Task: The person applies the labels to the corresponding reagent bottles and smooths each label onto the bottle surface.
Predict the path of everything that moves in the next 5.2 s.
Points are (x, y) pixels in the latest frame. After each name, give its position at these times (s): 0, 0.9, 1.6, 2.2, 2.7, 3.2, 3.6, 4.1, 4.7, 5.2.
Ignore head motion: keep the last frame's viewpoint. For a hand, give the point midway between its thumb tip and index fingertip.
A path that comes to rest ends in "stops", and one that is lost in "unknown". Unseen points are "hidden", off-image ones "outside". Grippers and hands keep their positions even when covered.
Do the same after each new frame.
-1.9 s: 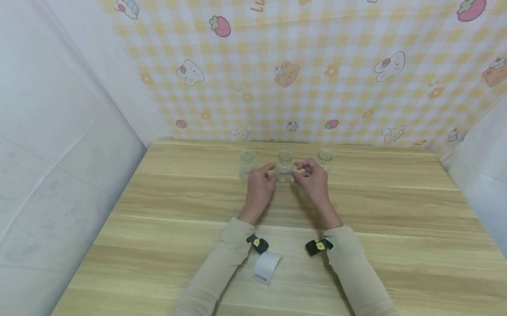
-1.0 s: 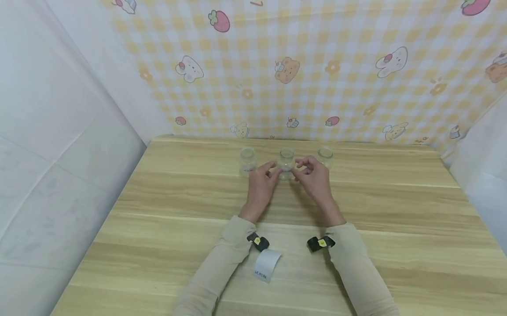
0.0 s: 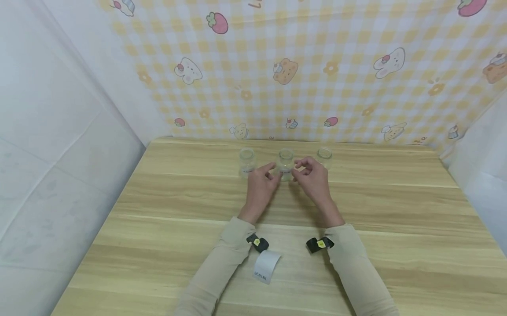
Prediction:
left hand: (278, 169) (277, 169) (274, 168) (277, 168) (276, 169) (273, 172) (266, 180) (268, 193) (277, 216) (270, 255)
right hand: (292, 170) (288, 173) (295, 174) (290, 173) (293, 173) (295, 179) (293, 188) (293, 196) (291, 203) (293, 208)

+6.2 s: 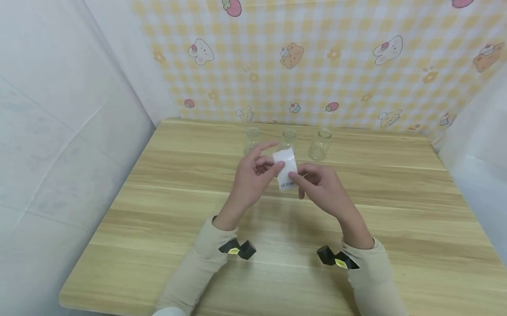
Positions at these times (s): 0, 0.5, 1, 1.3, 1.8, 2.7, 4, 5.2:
small printed label: (288, 185) (298, 180) (298, 179) (297, 179) (296, 179) (287, 169) (308, 161) (321, 148)
white label backing paper: (286, 169) (300, 167) (301, 167) (302, 167) (301, 166) (276, 203) (286, 208) (286, 208)
left hand: (279, 156) (290, 174) (291, 175) (290, 174) (289, 176) (276, 169) (300, 157) (313, 147)
right hand: (287, 177) (300, 175) (301, 174) (302, 173) (301, 172) (279, 204) (314, 162) (324, 148)

